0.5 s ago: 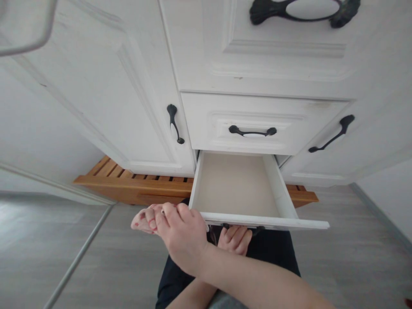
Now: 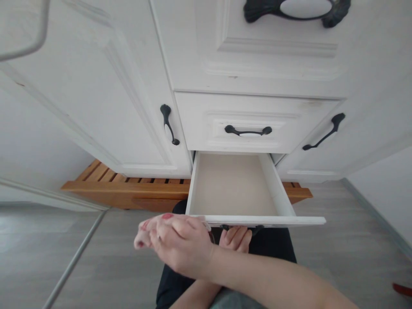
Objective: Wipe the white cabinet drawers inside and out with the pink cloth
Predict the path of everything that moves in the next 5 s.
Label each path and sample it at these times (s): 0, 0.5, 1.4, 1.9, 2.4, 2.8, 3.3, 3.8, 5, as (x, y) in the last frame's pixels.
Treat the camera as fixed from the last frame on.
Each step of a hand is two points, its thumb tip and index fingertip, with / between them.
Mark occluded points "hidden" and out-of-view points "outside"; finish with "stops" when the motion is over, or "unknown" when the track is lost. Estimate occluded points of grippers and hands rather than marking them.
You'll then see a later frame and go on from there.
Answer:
pink cloth: hidden (213, 224) (233, 235) (252, 209) (298, 166) (259, 158) (199, 155) (203, 173) (239, 161)
white drawer with black handle: (239, 197) (237, 192) (235, 166) stops
left hand: (244, 243)/(249, 234) (242, 236)/(251, 227) (232, 187)/(241, 170) (233, 183)/(241, 168) (227, 199)/(234, 183) (223, 242)/(224, 225) (229, 236)/(226, 234) (228, 235)/(225, 234) (224, 235)/(224, 233)

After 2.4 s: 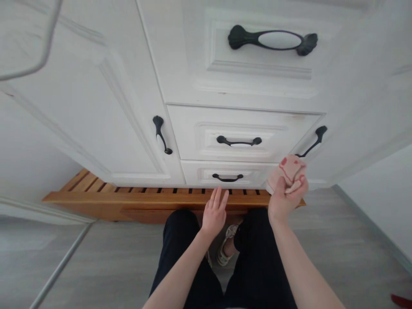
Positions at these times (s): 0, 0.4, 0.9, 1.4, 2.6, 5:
pink cloth: (288, 174) (251, 166) (192, 164) (197, 182) (232, 169) (250, 183)
left hand: (220, 208)/(227, 192) (217, 255)/(219, 236) (223, 248)/(220, 246) (222, 247)/(219, 246) (218, 247)/(218, 245) (220, 250)/(219, 247)
right hand: (278, 178)/(296, 174) (242, 175)/(251, 165) (186, 173)/(182, 165) (186, 187)/(184, 184) (225, 179)/(215, 176) (239, 188)/(232, 187)

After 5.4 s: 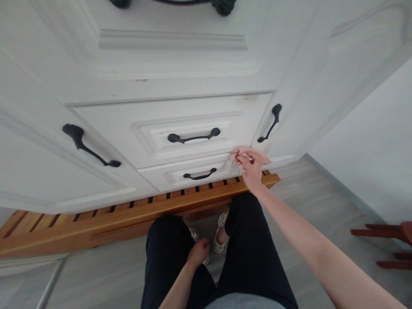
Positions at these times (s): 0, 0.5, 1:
pink cloth: (249, 156) (212, 184) (171, 211)
right hand: (241, 166)/(237, 161) (207, 188)/(202, 182) (178, 212)/(169, 212)

